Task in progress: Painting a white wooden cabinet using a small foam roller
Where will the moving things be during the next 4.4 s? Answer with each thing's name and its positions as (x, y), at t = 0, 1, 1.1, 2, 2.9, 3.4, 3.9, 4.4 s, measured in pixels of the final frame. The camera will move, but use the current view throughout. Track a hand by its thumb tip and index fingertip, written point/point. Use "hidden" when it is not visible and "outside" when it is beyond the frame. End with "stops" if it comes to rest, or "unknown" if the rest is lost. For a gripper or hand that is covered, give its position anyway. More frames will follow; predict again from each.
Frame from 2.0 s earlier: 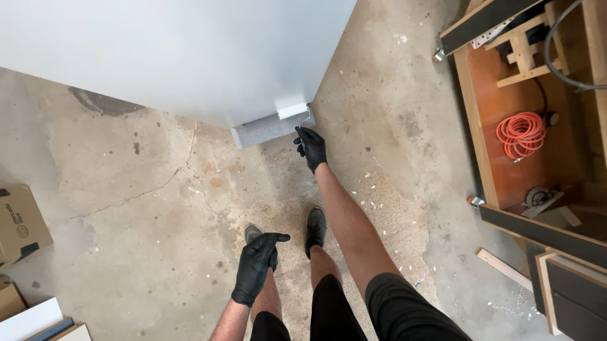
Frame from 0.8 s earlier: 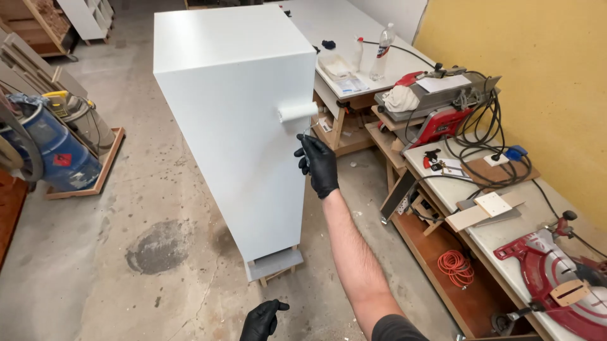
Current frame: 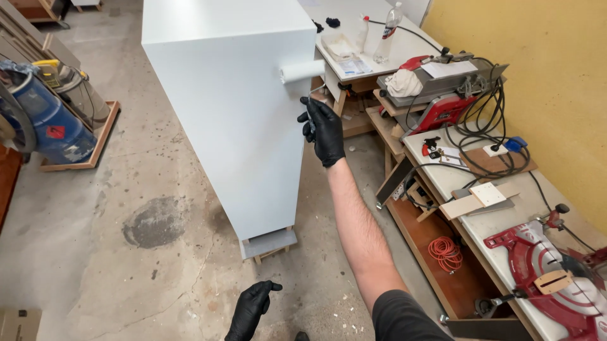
small white foam paint roller: (303, 72) (293, 215) (292, 219) (292, 225) (301, 170) (307, 106) (311, 29) (282, 72)
left hand: (269, 282)/(281, 289) (275, 279)/(285, 283) (275, 279)/(284, 283) (275, 280)/(284, 284) (280, 272)/(291, 277) (269, 270)/(281, 276) (265, 271)/(279, 274) (257, 280)/(272, 285)
right hand: (310, 103)/(302, 99) (297, 226)/(294, 225) (296, 229)/(293, 229) (296, 235)/(294, 235) (307, 187)/(302, 185) (311, 131)/(305, 128) (317, 68)/(308, 63) (287, 105)/(279, 102)

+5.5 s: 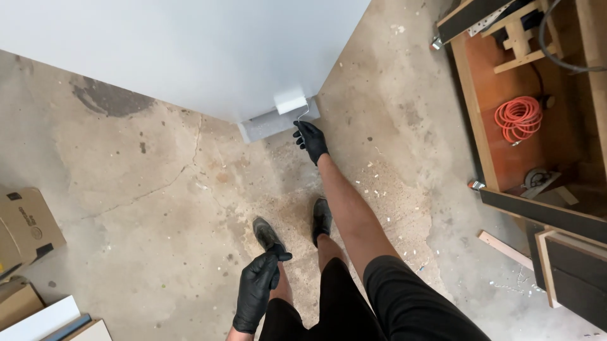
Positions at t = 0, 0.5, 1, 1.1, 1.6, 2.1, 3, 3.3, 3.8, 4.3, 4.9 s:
small white foam paint roller: (292, 105) (288, 112) (284, 105) (285, 102) (288, 60) hidden hidden (230, 9) (268, 104) (271, 115) (262, 115)
left hand: (274, 258)/(287, 252) (275, 251)/(291, 248) (272, 264)/(291, 259) (272, 267)/(291, 262) (275, 284)/(295, 280) (270, 275)/(295, 275) outside outside/(278, 334) (254, 280)/(272, 274) (255, 255)/(272, 254) (254, 262)/(270, 258)
right hand: (298, 124)/(294, 122) (292, 129)/(289, 129) (293, 127)/(288, 124) (293, 125)/(288, 123) (302, 108)/(292, 99) unknown

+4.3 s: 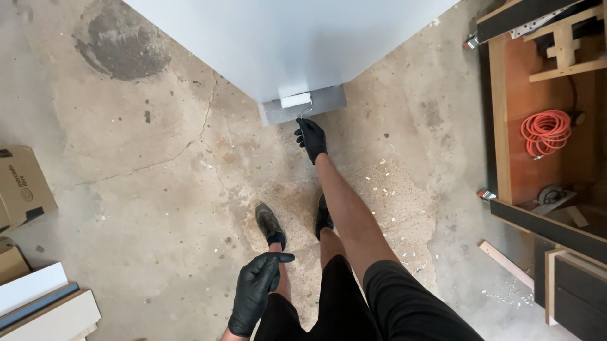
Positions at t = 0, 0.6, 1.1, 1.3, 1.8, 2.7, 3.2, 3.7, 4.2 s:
small white foam paint roller: (296, 100) (288, 100) (292, 81) (302, 53) hidden hidden (263, 35) (275, 97) (272, 106)
left hand: (274, 258)/(291, 258) (273, 267)/(291, 263) (276, 299)/(301, 294) (282, 309)/(307, 304) (288, 320)/(314, 312) outside outside/(283, 336) (256, 269)/(275, 267) (257, 256)/(274, 253)
right hand: (299, 120)/(296, 120) (291, 122)/(289, 122) (298, 118)/(291, 114) (309, 111)/(301, 101) unknown

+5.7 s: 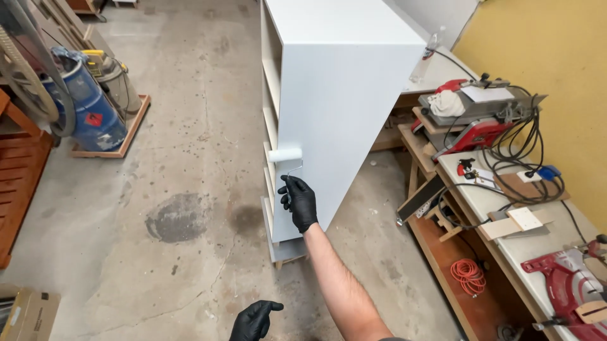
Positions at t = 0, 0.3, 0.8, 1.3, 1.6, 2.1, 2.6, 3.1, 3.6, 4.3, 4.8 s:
small white foam paint roller: (285, 155) (291, 100) (346, 14) (371, 226) (375, 227) (260, 239) (128, 222) (148, 145) (190, 84) (223, 61) (277, 39)
left hand: (268, 302)/(282, 306) (268, 297)/(283, 300) (264, 297)/(279, 299) (289, 294)/(299, 303) (348, 289)/(336, 310) (269, 310)/(270, 325) (150, 281)/(158, 266) (159, 190)/(170, 181) (185, 103)/(182, 112) (207, 70)/(203, 71) (260, 46)/(258, 47)
right hand: (288, 178)/(282, 177) (294, 131)/(286, 130) (346, 68)/(333, 63) (370, 260)/(363, 251) (373, 256)/(365, 250) (272, 274)/(263, 266) (125, 261)/(122, 249) (144, 165)/(145, 161) (199, 103)/(200, 103) (214, 63)/(209, 66) (257, 36)/(265, 36)

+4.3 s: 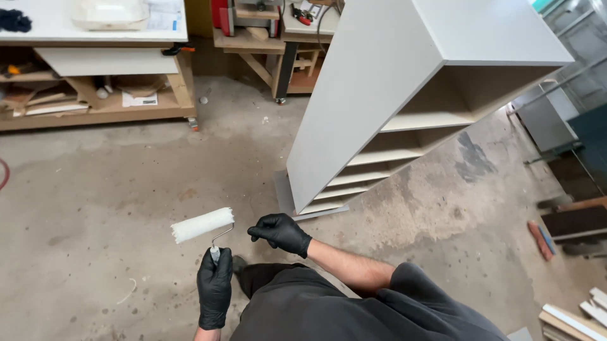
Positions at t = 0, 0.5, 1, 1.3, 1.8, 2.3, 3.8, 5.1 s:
small white foam paint roller: (203, 225) (151, 125) (144, 78) (111, 31) outside outside (108, 4) (106, 8)
left hand: (227, 252)/(227, 260) (152, 161)/(151, 166) (117, 119)/(131, 119) (64, 71)/(85, 76) (69, 8)/(80, 16) (53, 2)/(51, 0) (59, 1)/outside (62, 5)/outside
right hand: (249, 229)/(253, 238) (149, 157)/(149, 142) (114, 95)/(119, 91) (83, 50)/(91, 52) (125, 12)/(130, 11) outside (107, 14)/(113, 14) (106, 17)/(113, 17)

